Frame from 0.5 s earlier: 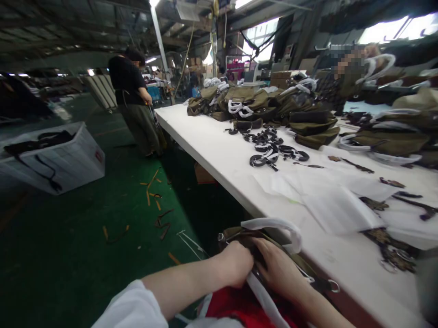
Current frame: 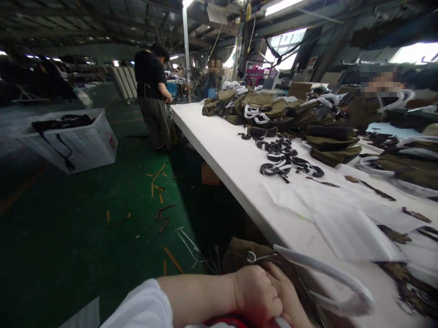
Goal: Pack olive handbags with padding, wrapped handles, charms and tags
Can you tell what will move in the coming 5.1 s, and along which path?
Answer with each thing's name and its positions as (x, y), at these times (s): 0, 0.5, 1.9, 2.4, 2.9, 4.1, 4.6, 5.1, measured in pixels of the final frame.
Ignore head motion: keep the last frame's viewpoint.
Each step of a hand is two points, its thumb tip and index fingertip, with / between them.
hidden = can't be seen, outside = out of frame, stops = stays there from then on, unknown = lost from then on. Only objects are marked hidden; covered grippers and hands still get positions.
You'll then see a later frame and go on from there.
olive handbag with white-wrapped handles: (274, 273) (272, 273) (250, 260) (248, 257) (272, 286) hidden hidden (287, 291)
left hand: outside/(273, 308) (262, 281)/(251, 273) (250, 278)/(251, 283) (268, 283)/(265, 289) (281, 284)/(277, 279) unknown
right hand: (260, 281)/(253, 275) (283, 280)/(272, 278) (231, 298)/(243, 303) (273, 300)/(277, 306) (299, 294)/(298, 310) unknown

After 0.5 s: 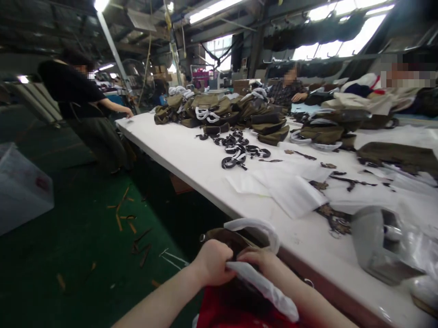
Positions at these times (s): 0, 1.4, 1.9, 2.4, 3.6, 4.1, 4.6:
olive handbag with white-wrapped handles: (243, 260) (224, 257) (223, 255) (246, 272) hidden hidden (261, 267)
left hand: (238, 271)/(228, 269) (228, 274)/(232, 278) (247, 269)/(246, 276) (253, 265)/(251, 262) unknown
right hand: (250, 263)/(242, 266) (212, 307)/(226, 303) (247, 285)/(253, 288) (266, 267)/(269, 281) unknown

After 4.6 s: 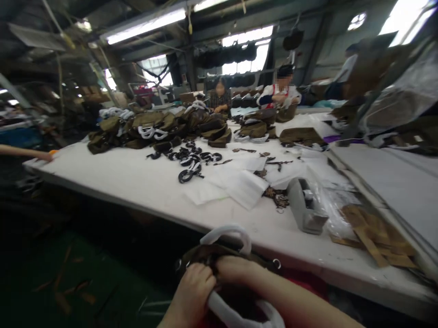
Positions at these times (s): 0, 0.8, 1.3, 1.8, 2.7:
olive handbag with white-wrapped handles: (229, 278) (220, 247) (217, 258) (214, 270) (222, 266)
left hand: (213, 286)/(212, 288) (208, 272)/(214, 264) unknown

